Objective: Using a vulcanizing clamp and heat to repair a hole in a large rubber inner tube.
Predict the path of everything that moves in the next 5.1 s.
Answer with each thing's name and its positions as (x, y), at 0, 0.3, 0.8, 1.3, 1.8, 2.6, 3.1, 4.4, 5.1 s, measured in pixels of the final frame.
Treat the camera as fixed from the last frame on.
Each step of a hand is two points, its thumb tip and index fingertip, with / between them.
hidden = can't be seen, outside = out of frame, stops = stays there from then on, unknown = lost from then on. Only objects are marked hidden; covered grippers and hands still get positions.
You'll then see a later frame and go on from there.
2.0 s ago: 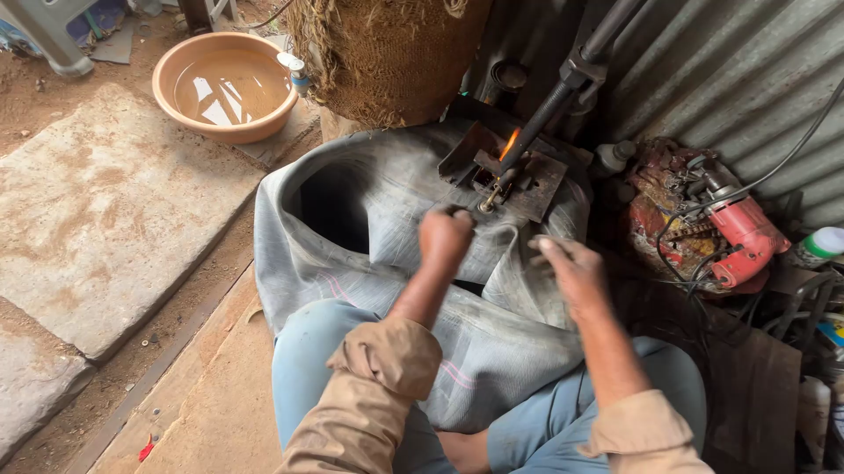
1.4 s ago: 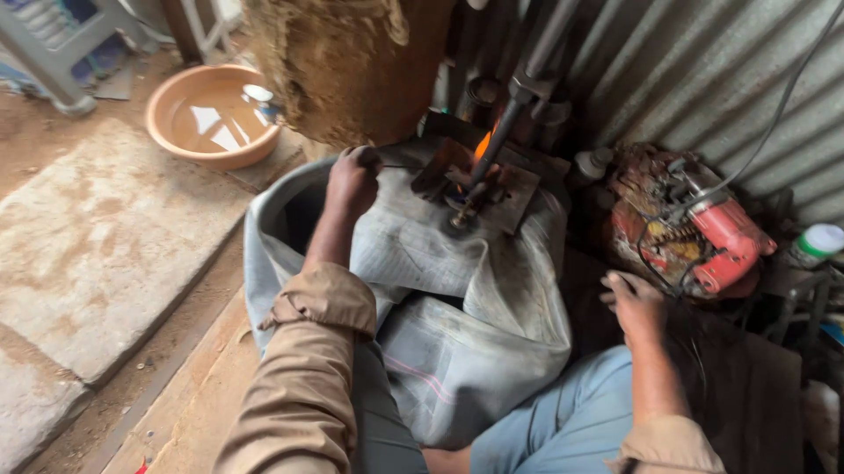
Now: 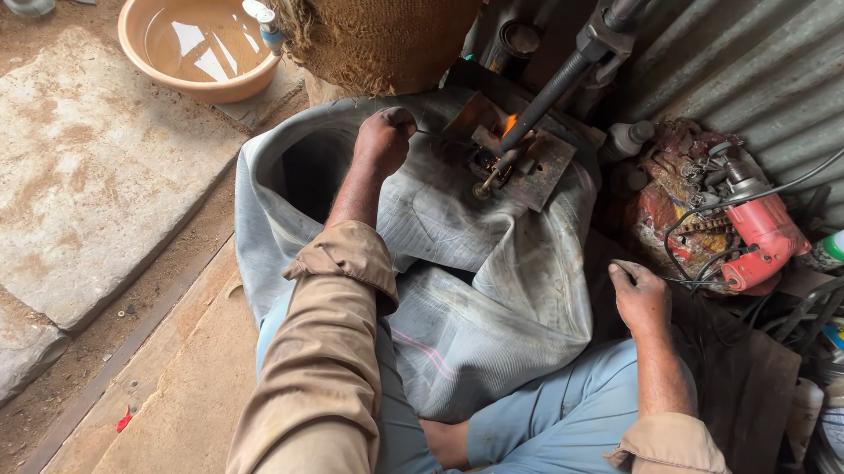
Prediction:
thin metal rod: (427, 133) (441, 133) (462, 153) (494, 189) (551, 196) (542, 199) (539, 198) stops
left hand: (411, 127)/(413, 127) (425, 129)/(428, 124) (450, 144)/(448, 144) (505, 223)/(493, 199) (446, 211)/(435, 194) (539, 208)/(520, 215) (540, 221)/(521, 220) (535, 223)/(522, 219) (528, 215)/(511, 209)
right hand: (614, 265)/(617, 260) (614, 263)/(616, 259) (601, 248)/(603, 239) (514, 194)/(501, 200) (569, 222)/(574, 223) (560, 225)/(565, 225) (556, 217)/(560, 217) stops

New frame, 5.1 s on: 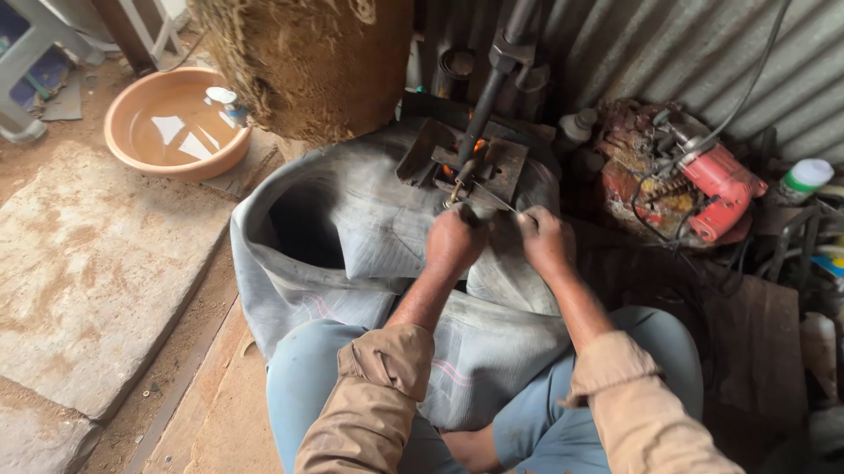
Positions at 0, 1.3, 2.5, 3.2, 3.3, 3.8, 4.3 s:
thin metal rod: (497, 199) (497, 196) (517, 188) (507, 198) (507, 198) (501, 197) (497, 195)
left hand: (490, 220)/(475, 218) (449, 221)/(407, 202) stops
right hand: (521, 215)/(524, 215) (515, 205)/(514, 216) (543, 209)/(540, 223) (530, 216)/(536, 232) (530, 216)/(534, 233) (527, 214)/(532, 223) (519, 212)/(523, 222)

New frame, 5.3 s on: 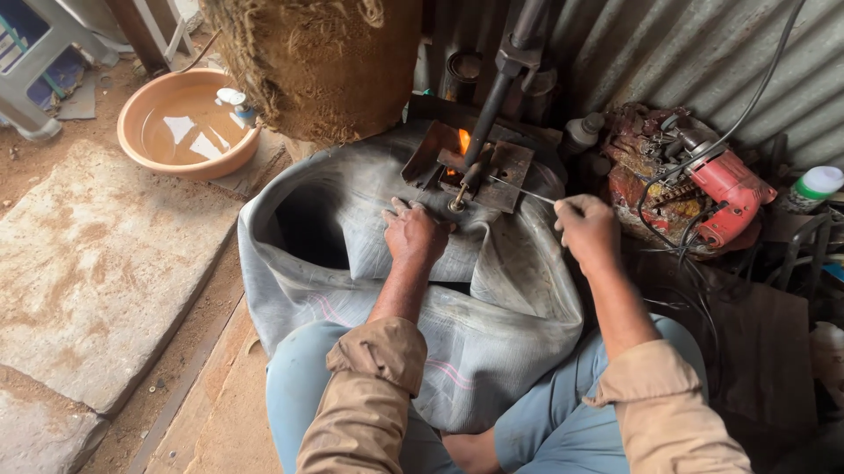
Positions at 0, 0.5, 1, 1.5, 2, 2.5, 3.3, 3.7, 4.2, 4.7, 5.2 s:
thin metal rod: (526, 191) (527, 168) (523, 164) (520, 169) (506, 169) (517, 170) (513, 169) (508, 169) (508, 168) (520, 167) (519, 198)
right hand: (557, 203)/(557, 207) (567, 162)/(563, 173) (555, 159)/(544, 169) (552, 162)/(543, 172) (530, 165)/(522, 174) (550, 164)/(542, 174) (544, 163)/(535, 174) (533, 166)/(525, 175) (533, 164)/(525, 174) (554, 160)/(545, 172) (555, 205)/(551, 211)

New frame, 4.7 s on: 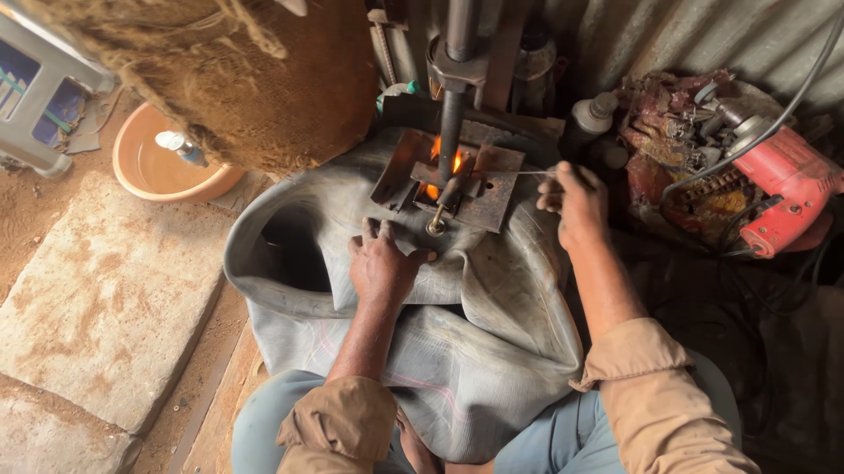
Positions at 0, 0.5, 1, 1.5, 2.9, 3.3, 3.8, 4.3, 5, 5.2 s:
thin metal rod: (521, 172) (515, 220) (496, 223) (467, 234) (466, 296) (477, 312) (496, 227) stops
left hand: (432, 258)/(385, 223) (443, 261)/(394, 232) (447, 257)/(391, 221) (446, 259)/(390, 226) (443, 262)/(392, 228) (446, 265)/(391, 228) (449, 259)/(395, 224) stops
right hand: (561, 162)/(552, 176) (558, 230)/(555, 233) (529, 251)/(531, 233) (495, 252)/(497, 232) (453, 291)/(465, 278) (458, 304)/(469, 296) (532, 236)/(532, 226) (518, 217)/(515, 210) (519, 224)/(516, 218) (519, 230)/(518, 220)

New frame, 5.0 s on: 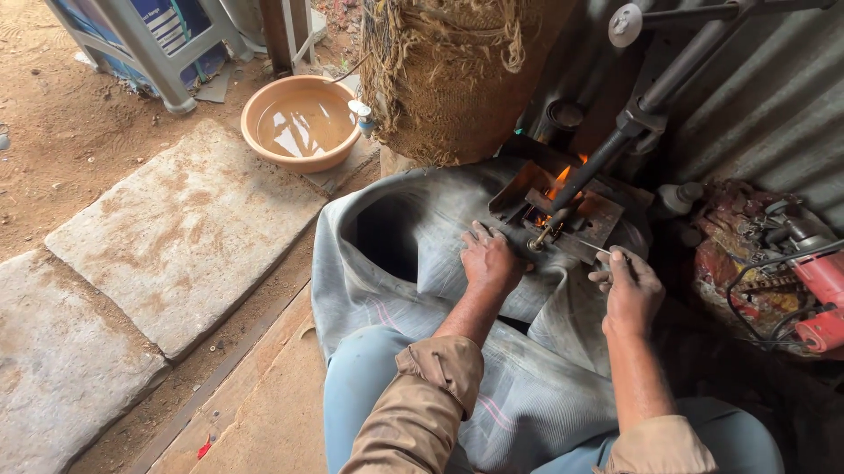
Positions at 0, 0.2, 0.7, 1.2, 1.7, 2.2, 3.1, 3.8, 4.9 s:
thin metal rod: (589, 245) (592, 244) (617, 241) (597, 258) (543, 224) (530, 205) (529, 219) (530, 232) (520, 218)
left hand: (532, 267)/(488, 226) (533, 268)/(487, 226) (538, 257)/(515, 243) (598, 256)/(603, 273) (562, 249)/(546, 236) (517, 234)/(506, 231) (513, 237)/(504, 237) (510, 242)/(501, 240) (508, 209)/(507, 208)
right hand: (616, 251)/(611, 248) (618, 255)/(615, 249) (631, 256)/(634, 247) (603, 277)/(615, 256) (794, 376)/(806, 361) (816, 462)/(822, 449) (659, 259)/(690, 231) (674, 308)/(679, 292) (657, 307)/(662, 297)

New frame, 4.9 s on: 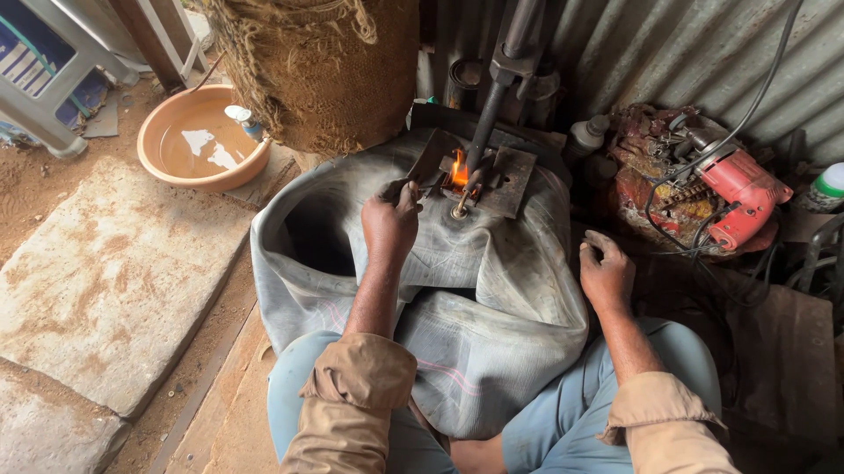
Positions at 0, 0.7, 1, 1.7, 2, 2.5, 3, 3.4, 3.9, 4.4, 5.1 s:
thin metal rod: (427, 191) (430, 195) (450, 232) (429, 232) (420, 232) (402, 231) (504, 208) (563, 210) (523, 219) (572, 252) (476, 206)
left hand: (411, 185)/(413, 184) (428, 208)/(427, 200) (449, 253)/(444, 235) (404, 295)/(409, 283) (361, 271)/(384, 257) (369, 283)/(349, 263) (341, 207)/(329, 200) (235, 360)/(233, 367) unknown
right hand: (586, 243)/(589, 233) (586, 242)/(590, 232) (581, 243)/(581, 231) (414, 316)/(398, 291) (379, 285)/(381, 273) (430, 221)/(430, 209) (539, 228)/(544, 213) (600, 224)/(603, 211) (567, 230)/(568, 216) (610, 246)/(608, 233) (504, 194)/(501, 196)

